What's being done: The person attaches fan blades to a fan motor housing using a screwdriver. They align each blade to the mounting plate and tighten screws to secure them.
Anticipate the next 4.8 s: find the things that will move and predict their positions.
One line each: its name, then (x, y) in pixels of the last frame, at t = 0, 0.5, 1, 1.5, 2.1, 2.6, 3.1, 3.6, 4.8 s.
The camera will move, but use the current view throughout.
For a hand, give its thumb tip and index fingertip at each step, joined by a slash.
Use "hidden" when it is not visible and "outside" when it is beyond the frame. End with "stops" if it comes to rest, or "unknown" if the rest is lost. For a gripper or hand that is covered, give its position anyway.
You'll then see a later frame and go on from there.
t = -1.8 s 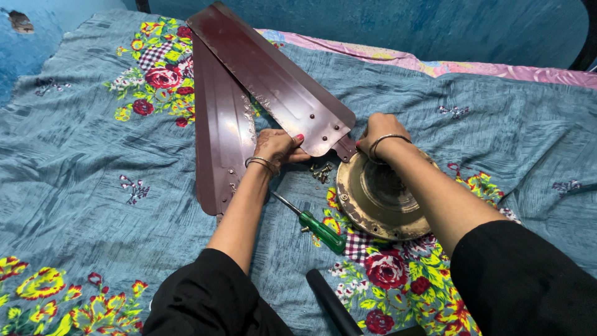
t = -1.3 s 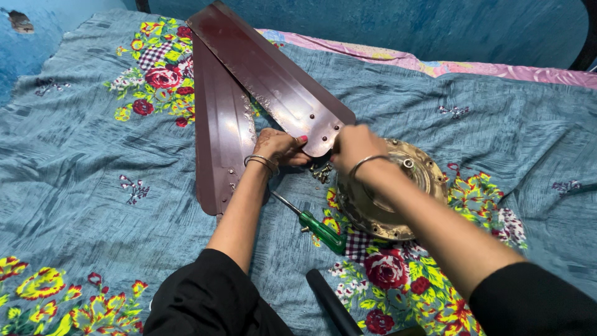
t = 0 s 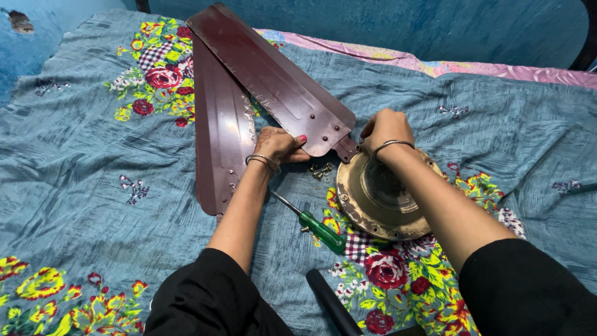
right hand: (369, 142)/(364, 134) (368, 141)/(362, 137) (365, 141)/(365, 140) (364, 141)/(363, 141) (361, 142)/(362, 145) (336, 162)/(334, 160) (331, 174)/(333, 173) (358, 155)/(354, 154) (330, 176)/(329, 171)

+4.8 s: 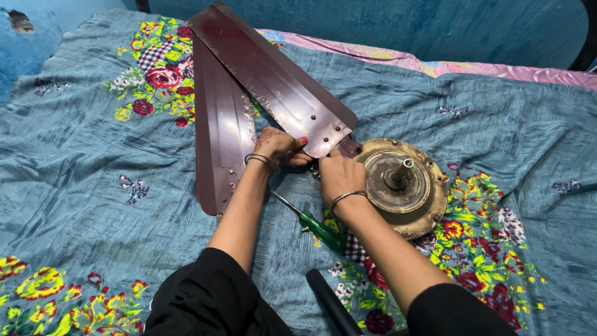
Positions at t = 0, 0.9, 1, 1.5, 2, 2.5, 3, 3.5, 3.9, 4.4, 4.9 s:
green-handled screwdriver: (312, 223) (312, 223) (312, 223) (312, 223) (312, 223) (312, 223) (307, 220) (324, 173) (366, 117) (383, 118) (382, 121)
left hand: (303, 139)/(301, 147) (302, 140)/(301, 145) (303, 139)/(301, 145) (304, 139)/(301, 146) (302, 139)/(302, 145) (301, 139)/(301, 146) (302, 140)/(300, 148) (310, 142)/(309, 137) (344, 137)/(350, 131) (286, 121)/(258, 111) (283, 130)/(275, 120)
right hand: (329, 176)/(329, 172) (357, 152)/(353, 145) (355, 156)/(352, 150) (349, 157)/(346, 151) (352, 157)/(346, 155) (346, 161)/(349, 152) (305, 235)/(320, 214) (331, 180)/(335, 168) (377, 108)/(383, 94) (397, 111)/(390, 97) (401, 124)/(384, 110)

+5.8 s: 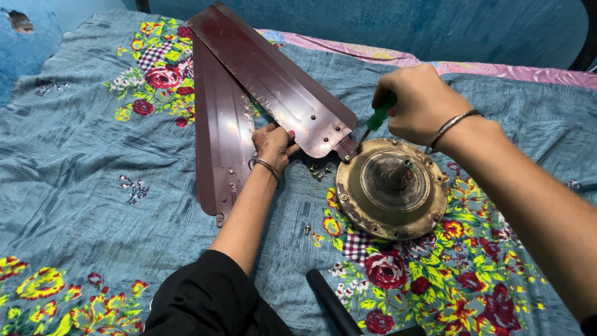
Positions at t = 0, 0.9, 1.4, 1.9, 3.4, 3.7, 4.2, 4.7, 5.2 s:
green-handled screwdriver: (378, 118) (373, 115) (372, 119) (383, 115) (370, 105) (371, 106) (370, 102) (363, 107) (356, 104)
left hand: (287, 134)/(283, 124) (288, 131)/(273, 121) (361, 126)/(369, 111) (380, 130)/(381, 111) (370, 119)/(368, 97) (370, 119)/(371, 97) (367, 116)/(365, 88) (377, 122)/(361, 94) (361, 120)/(359, 92)
right hand: (394, 113)/(379, 102) (354, 92)/(396, 96) (351, 76)/(403, 91) (371, 83)/(419, 100) (379, 99)/(378, 76) (384, 101)/(381, 74) (393, 92)/(370, 72) (359, 85)/(383, 76) (371, 88)/(355, 69)

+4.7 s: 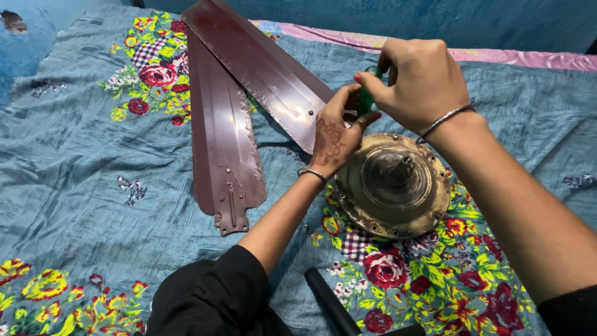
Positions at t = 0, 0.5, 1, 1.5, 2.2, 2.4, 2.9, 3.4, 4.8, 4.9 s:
left hand: (380, 116)/(363, 87) (363, 114)/(361, 85) (376, 116)/(363, 84) (359, 107)/(360, 81) (369, 104)/(363, 72) (363, 100)/(369, 73) (373, 95)/(360, 69) (376, 96)/(360, 71) (368, 91)/(365, 70) (374, 90)/(371, 71)
right hand: (359, 79)/(386, 67) (373, 81)/(355, 62) (374, 82)/(364, 63) (378, 75)/(364, 57) (375, 83)/(362, 63) (379, 80)/(374, 63) (367, 69)/(376, 60) (362, 82)/(381, 68) (368, 72)/(371, 60) (371, 72)/(378, 61)

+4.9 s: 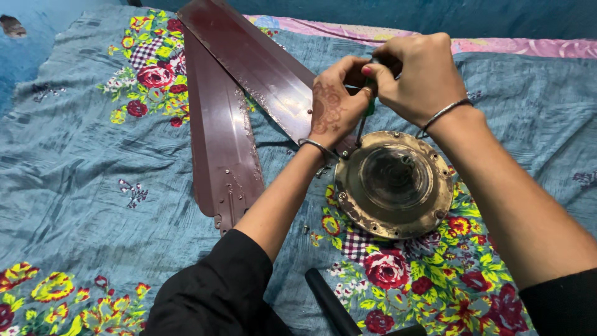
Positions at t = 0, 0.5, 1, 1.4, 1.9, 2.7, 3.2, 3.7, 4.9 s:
left hand: (373, 85)/(370, 65) (375, 78)/(370, 62) (374, 79)/(375, 55) (378, 83)/(380, 72) (362, 86)/(371, 74) (353, 109)/(355, 95) (344, 134)/(350, 109) (360, 149)/(355, 114) (358, 144)/(348, 122)
right hand: (369, 66)/(375, 55) (366, 68)/(387, 60) (368, 64)/(387, 57) (381, 72)/(369, 51) (361, 67)/(376, 69) (369, 73)/(362, 61) (345, 74)/(361, 72) (353, 67)/(371, 61) (376, 128)/(377, 109)

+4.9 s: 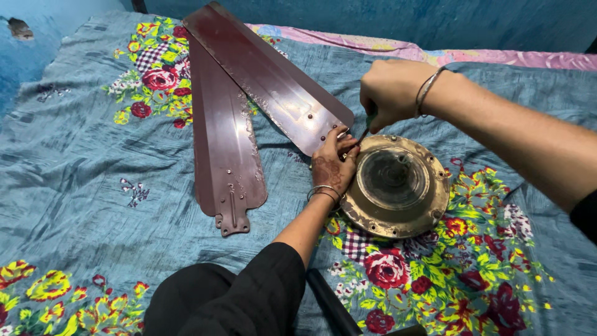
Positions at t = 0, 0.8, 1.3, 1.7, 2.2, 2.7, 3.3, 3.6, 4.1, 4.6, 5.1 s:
green-handled screwdriver: (369, 119) (372, 118) (381, 116) (379, 116) (372, 116) (378, 116) (375, 113) (369, 113) (371, 114) (388, 116) (376, 128)
left hand: (357, 149)/(347, 128) (357, 150)/(347, 131) (357, 150)/(347, 132) (356, 148)/(348, 132) (357, 149)/(348, 132) (360, 149)/(329, 112) (359, 151)/(332, 114) (359, 151)/(333, 114) (359, 151)/(333, 114) (346, 155)/(344, 126) (353, 163)/(344, 149)
right hand: (375, 132)/(376, 114) (375, 127)/(376, 112) (382, 131)/(384, 112) (379, 130)/(382, 111) (380, 129)/(375, 110) (385, 130)/(381, 112) (380, 129)/(384, 109) (376, 128)/(375, 109) (375, 128)/(380, 107) (394, 130)/(390, 110) (381, 133)/(391, 122)

